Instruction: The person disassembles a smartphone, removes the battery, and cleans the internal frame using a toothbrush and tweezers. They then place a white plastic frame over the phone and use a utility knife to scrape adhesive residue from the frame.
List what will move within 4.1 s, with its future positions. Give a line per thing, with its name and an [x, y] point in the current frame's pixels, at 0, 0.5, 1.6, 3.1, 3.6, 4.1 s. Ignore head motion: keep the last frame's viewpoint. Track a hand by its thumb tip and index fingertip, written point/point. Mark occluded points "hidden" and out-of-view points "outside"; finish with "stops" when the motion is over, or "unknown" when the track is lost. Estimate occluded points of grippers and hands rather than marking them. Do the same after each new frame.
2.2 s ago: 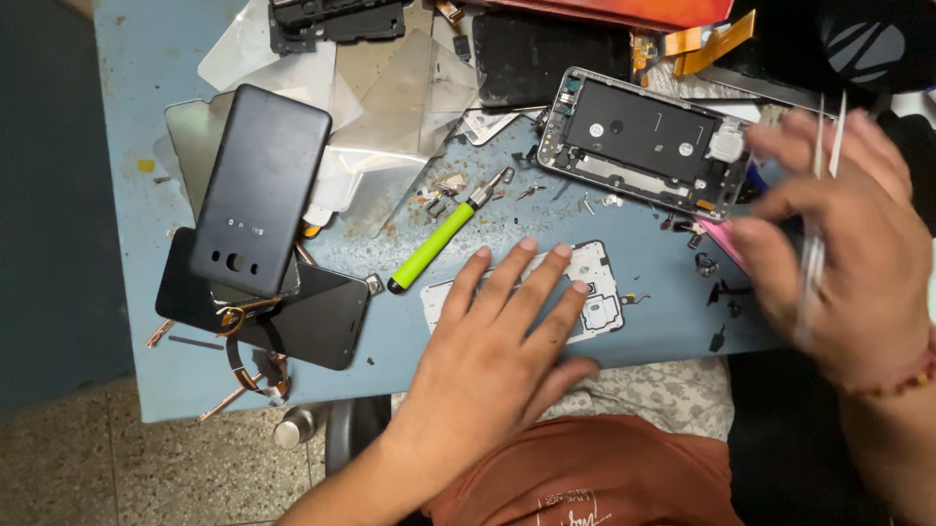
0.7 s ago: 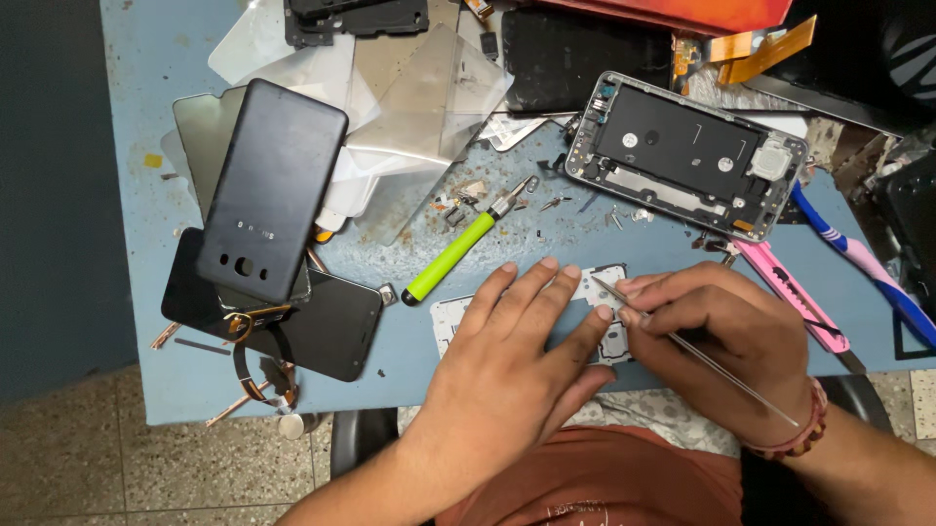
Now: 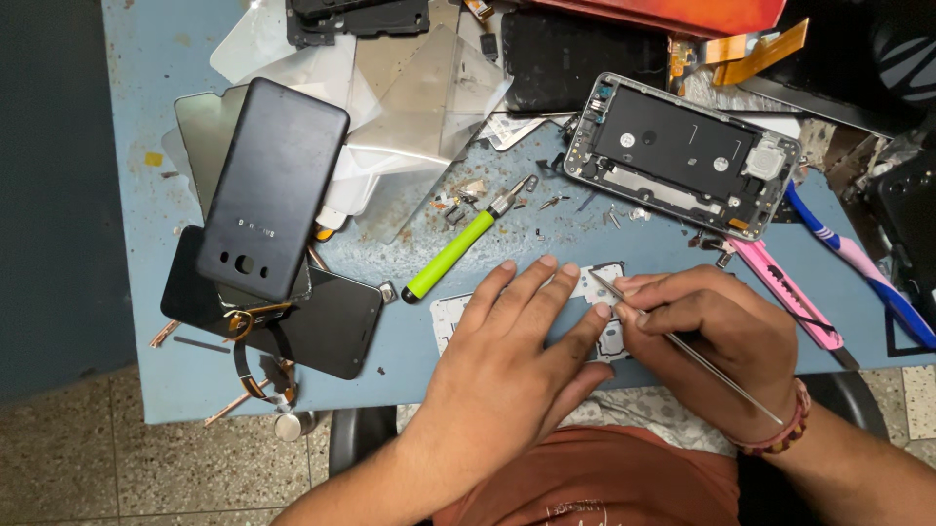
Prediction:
metal tweezers: [684, 348] [670, 353] [673, 354] [695, 356] [703, 349] [710, 342]
right hand: [623, 322]/[646, 323] [615, 327]/[639, 331] [615, 328]/[638, 331] [630, 318]/[661, 325] [633, 316]/[662, 320] [640, 313]/[666, 318]

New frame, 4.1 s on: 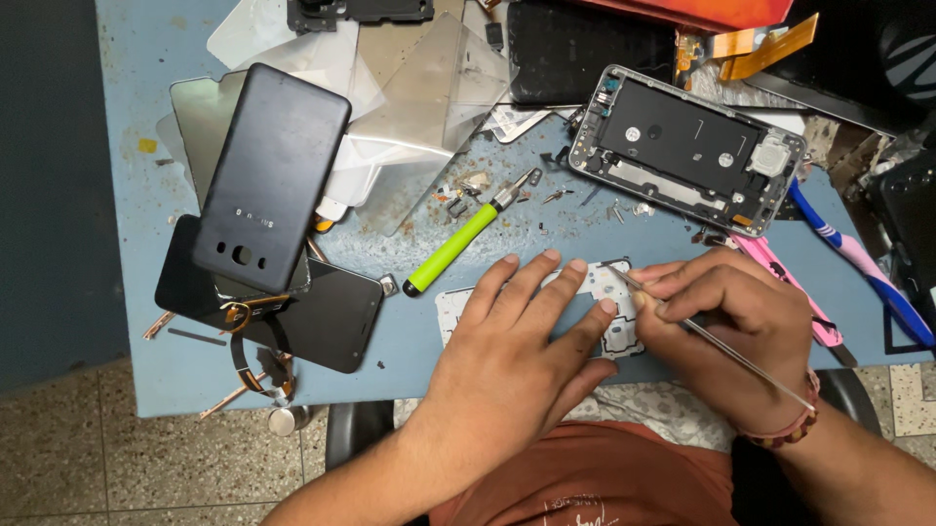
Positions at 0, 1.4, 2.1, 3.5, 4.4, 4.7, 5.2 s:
metal tweezers: [711, 339] [756, 328] [733, 321] [724, 318] stops
left hand: [606, 374]/[608, 307] [644, 424]/[637, 411] [568, 299]/[556, 295] [520, 282]/[511, 272] [533, 285]/[523, 268] [530, 283]/[520, 264] [552, 299]/[543, 273]
right hand: [641, 309]/[667, 314] [686, 285]/[720, 295] [666, 286]/[698, 292] [655, 285]/[687, 293] stops

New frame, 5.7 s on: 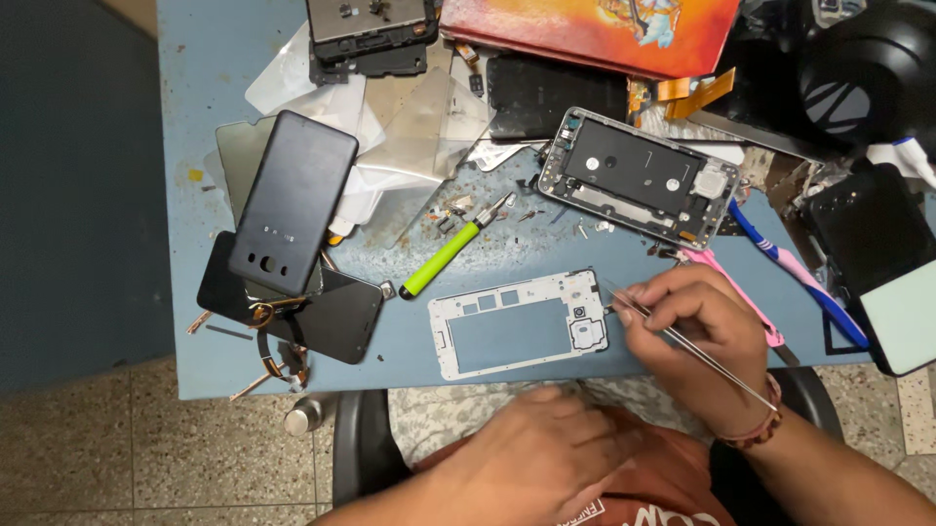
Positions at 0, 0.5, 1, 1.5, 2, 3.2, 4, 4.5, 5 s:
metal tweezers: [693, 348] [716, 402] [704, 364] [713, 361] [705, 368] [709, 353] [699, 358] [703, 360] [688, 358]
left hand: [602, 467]/[615, 436] [591, 387]/[600, 359] [603, 361]/[589, 308] stops
right hand: [628, 321]/[652, 323] [647, 396]/[684, 397] [637, 336]/[661, 345] [640, 336]/[669, 347] [635, 338]/[659, 349] [641, 327]/[668, 341] [637, 326]/[661, 341] [636, 328]/[662, 344] [628, 326]/[650, 334]

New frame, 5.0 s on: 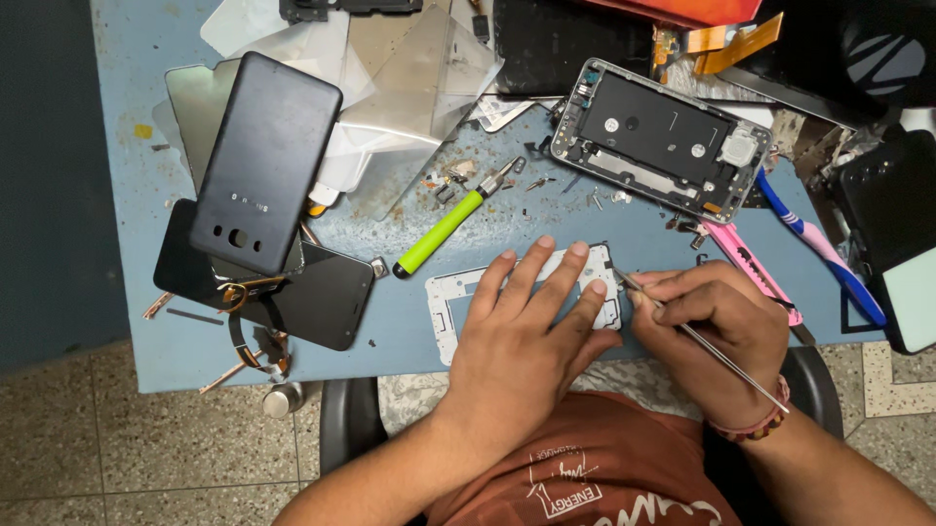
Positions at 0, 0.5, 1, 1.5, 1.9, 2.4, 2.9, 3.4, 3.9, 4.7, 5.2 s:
metal tweezers: [699, 339] [698, 335] [697, 338] [707, 339] [704, 337] [702, 334] [713, 333] [703, 335] [691, 338] [727, 345] [630, 294]
right hand: [635, 305]/[660, 314] [636, 307]/[656, 311] [637, 306]/[656, 308] [644, 308]/[665, 317] [641, 306]/[661, 314] [638, 305]/[659, 309] [647, 302]/[670, 311] [636, 302]/[659, 309] [632, 300]/[656, 305] [660, 287]/[657, 281] [587, 255]/[595, 243]

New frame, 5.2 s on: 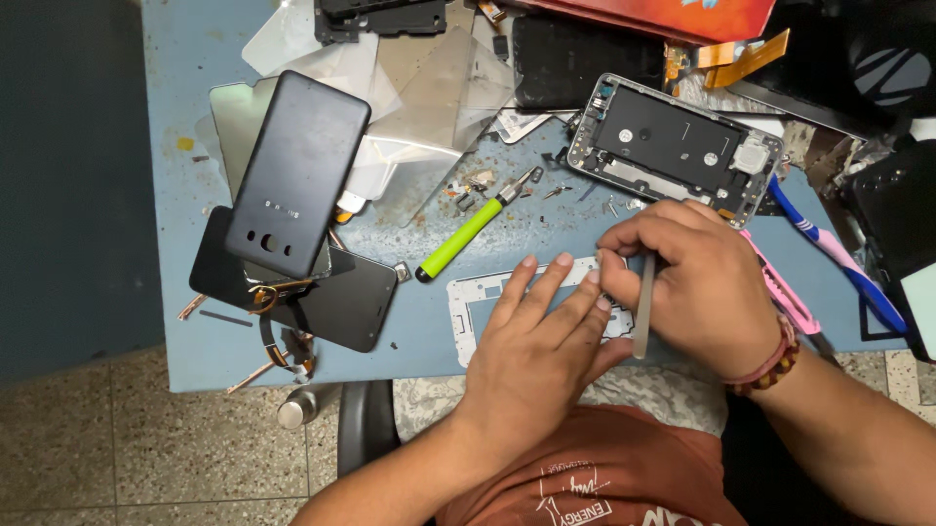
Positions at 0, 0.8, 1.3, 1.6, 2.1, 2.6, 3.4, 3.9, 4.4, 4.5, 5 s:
metal tweezers: [645, 300] [687, 383] [568, 507] [616, 519] [673, 448] [694, 300] [671, 266] [677, 273] stops
left hand: [626, 353]/[605, 304] [616, 352]/[596, 307] [621, 349]/[594, 301] [617, 346]/[596, 298] [602, 343]/[598, 295] stops
right hand: [602, 262]/[610, 250] [607, 346]/[610, 337] outside/[501, 518] outside [623, 480]/[637, 451] [682, 324]/[691, 285] [685, 278]/[705, 250] [837, 221]/[920, 162] [848, 215]/[911, 187] [852, 215]/[912, 186] [859, 224]/[916, 193]

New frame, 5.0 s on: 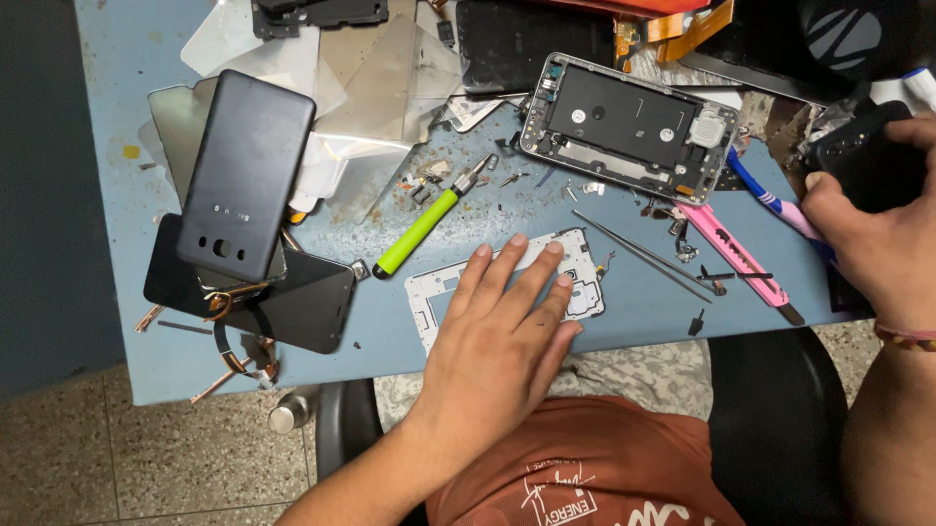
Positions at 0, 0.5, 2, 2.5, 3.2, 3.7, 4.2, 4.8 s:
pink utility knife: [739, 260] [739, 260] [739, 260] [739, 260] [739, 260] [754, 252] [870, 239] [745, 378]
right hand: [834, 195]/[889, 161] [818, 190]/[888, 153] [817, 197]/[876, 143] [809, 209]/[841, 167] [752, 268]/[772, 228] [769, 287]/[771, 243] [856, 283]/[857, 280] [740, 419]/[725, 399]

